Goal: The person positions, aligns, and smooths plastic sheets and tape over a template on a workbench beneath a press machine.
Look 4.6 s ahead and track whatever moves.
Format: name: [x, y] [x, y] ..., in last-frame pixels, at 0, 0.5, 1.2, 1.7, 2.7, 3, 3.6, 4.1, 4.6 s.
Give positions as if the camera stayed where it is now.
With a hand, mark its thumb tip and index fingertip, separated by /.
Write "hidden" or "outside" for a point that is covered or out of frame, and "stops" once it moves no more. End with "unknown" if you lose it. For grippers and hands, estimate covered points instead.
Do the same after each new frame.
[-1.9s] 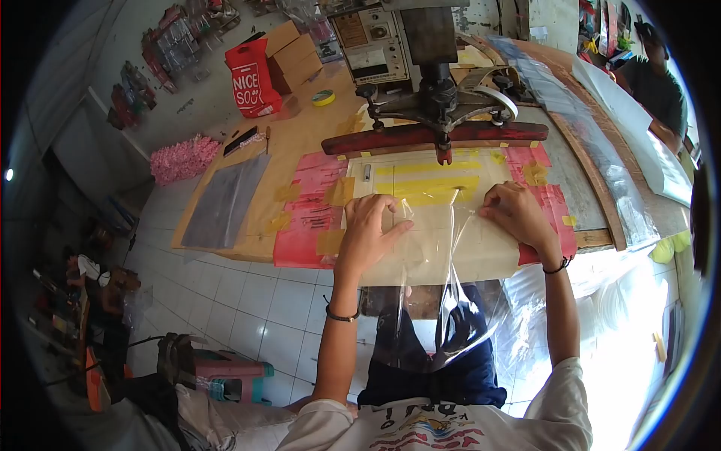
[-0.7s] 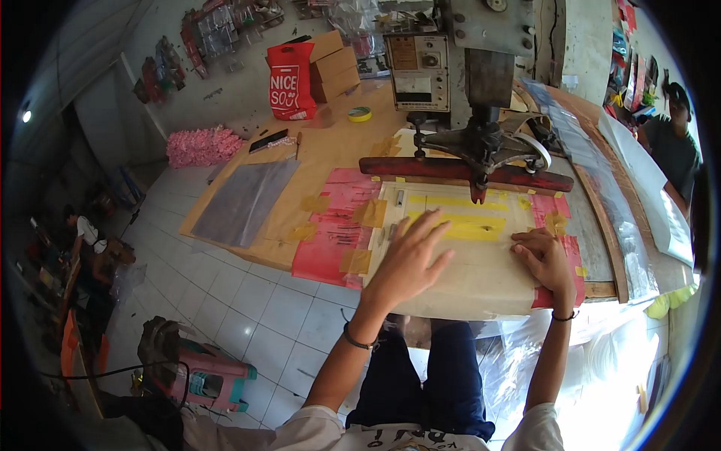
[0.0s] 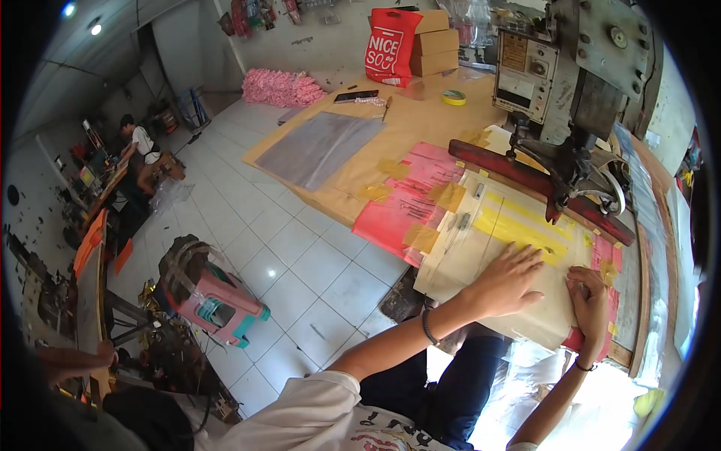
clear plastic sheet: [509, 291] [507, 286] [513, 281] [512, 282] [524, 280] [528, 277] [528, 277] [523, 272] [524, 269]
left hand: [538, 295]/[539, 260] [537, 288]/[537, 253] [496, 265]/[491, 229] [496, 265]/[492, 230] [496, 264]/[498, 232] [497, 264]/[500, 232] [498, 263]/[502, 231] [494, 267]/[500, 236] [497, 263]/[502, 232]

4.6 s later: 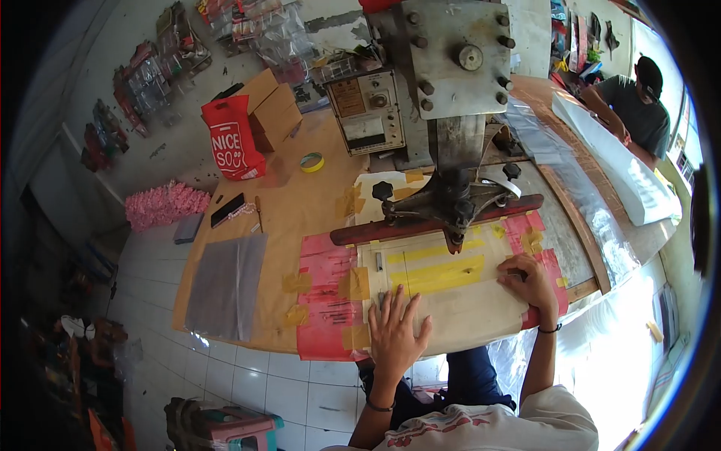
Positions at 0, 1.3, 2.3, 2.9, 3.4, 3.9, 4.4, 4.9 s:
left hand: [427, 319]/[416, 294] [424, 315]/[416, 296] [425, 320]/[417, 299] [455, 299]/[439, 268] [447, 294]/[433, 263] [436, 286]/[406, 264] [426, 277]/[397, 264] [433, 292]/[401, 259]
right hand: [503, 282]/[503, 269] [503, 288]/[501, 276] [507, 277]/[502, 270] [494, 275]/[489, 260] [457, 286]/[454, 264] [496, 278]/[502, 251] [500, 274]/[510, 248] [494, 272]/[498, 249]

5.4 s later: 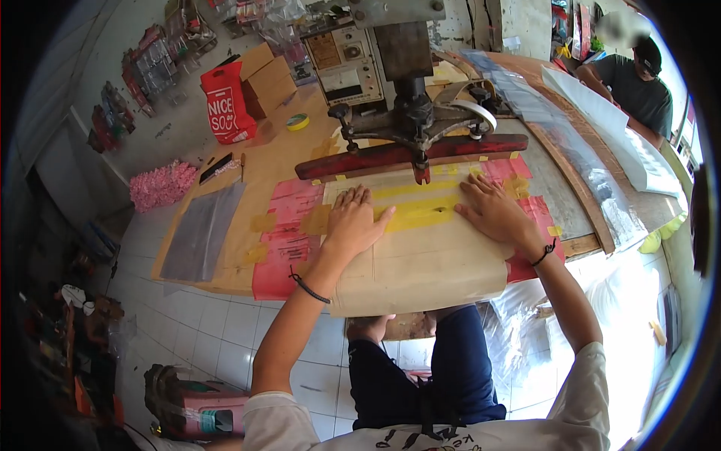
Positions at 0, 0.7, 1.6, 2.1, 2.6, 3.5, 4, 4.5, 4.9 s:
left hand: [390, 210]/[363, 189] [370, 206]/[357, 187] [378, 212]/[361, 189] [382, 212]/[359, 182] [382, 211]/[357, 179] [380, 208]/[357, 179] [361, 204]/[348, 195] [361, 205]/[353, 193] [361, 205]/[360, 195]
right hand: [461, 206]/[467, 185] [488, 198]/[484, 179] [467, 197]/[462, 182] [463, 192]/[460, 174] [455, 191]/[451, 170] [474, 183]/[465, 172] [475, 190]/[467, 182] [472, 191]/[468, 183] [471, 194]/[466, 183]

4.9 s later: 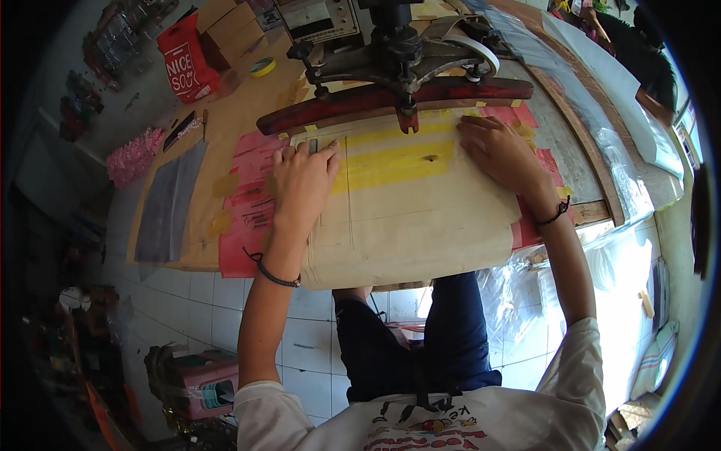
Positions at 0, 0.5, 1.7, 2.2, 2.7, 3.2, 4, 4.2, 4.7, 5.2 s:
left hand: [334, 156]/[332, 144] [332, 156]/[330, 146] [332, 156]/[329, 147] [332, 157]/[330, 147] [332, 156]/[330, 145] [333, 157]/[330, 146] [332, 159]/[331, 148] [333, 159]/[332, 148] [333, 159]/[332, 145] [325, 207]/[317, 179]
right hand: [470, 143]/[463, 128] [468, 146]/[464, 129] [471, 149]/[464, 131] [470, 148]/[464, 131] [470, 149]/[465, 131] [471, 149]/[466, 131] [470, 150]/[464, 132] [470, 149]/[464, 132] [471, 149]/[464, 132] [493, 180]/[488, 161]

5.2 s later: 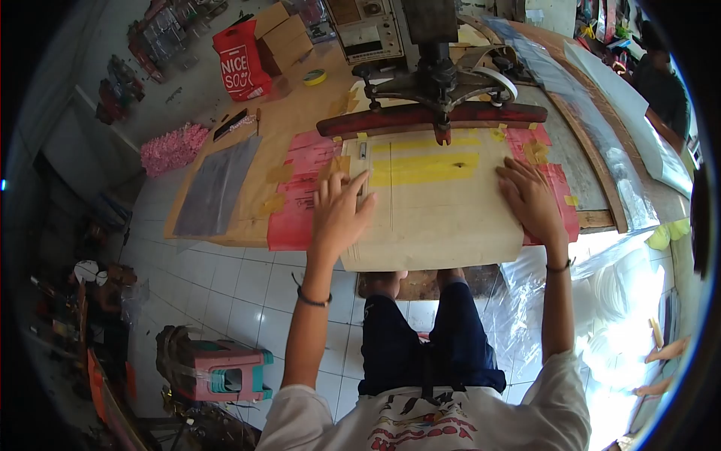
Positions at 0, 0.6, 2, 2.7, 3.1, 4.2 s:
left hand: [372, 196]/[367, 173] [368, 253]/[354, 231] [367, 253]/[364, 235] stops
right hand: [509, 183]/[505, 169] [523, 233]/[523, 214] [525, 237]/[524, 217] [516, 230]/[526, 226] stops

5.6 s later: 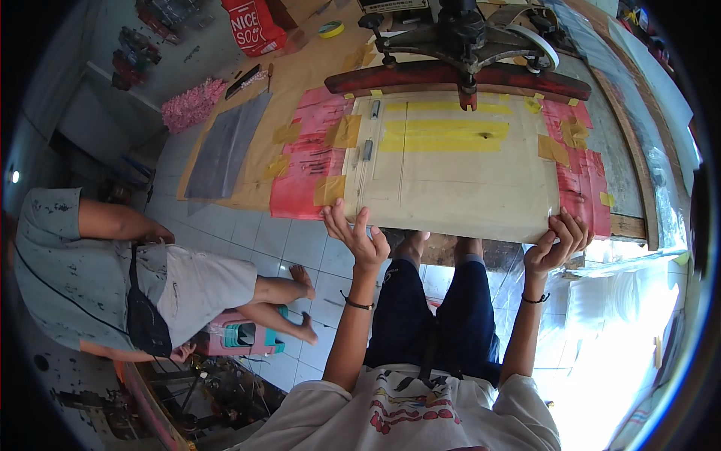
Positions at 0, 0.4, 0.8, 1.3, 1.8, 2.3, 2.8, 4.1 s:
left hand: [376, 228]/[363, 206] [374, 225]/[362, 204] [375, 227]/[365, 206] [374, 223]/[366, 204] [374, 226]/[364, 207] [374, 226]/[364, 207] [374, 225]/[368, 208] [398, 130]/[398, 103]
right hand: [553, 229]/[552, 220] [553, 228]/[552, 219] [554, 230]/[553, 219] [554, 229]/[553, 219] [553, 230]/[553, 220] [553, 230]/[553, 220] [553, 230]/[554, 220] [513, 129]/[515, 103]

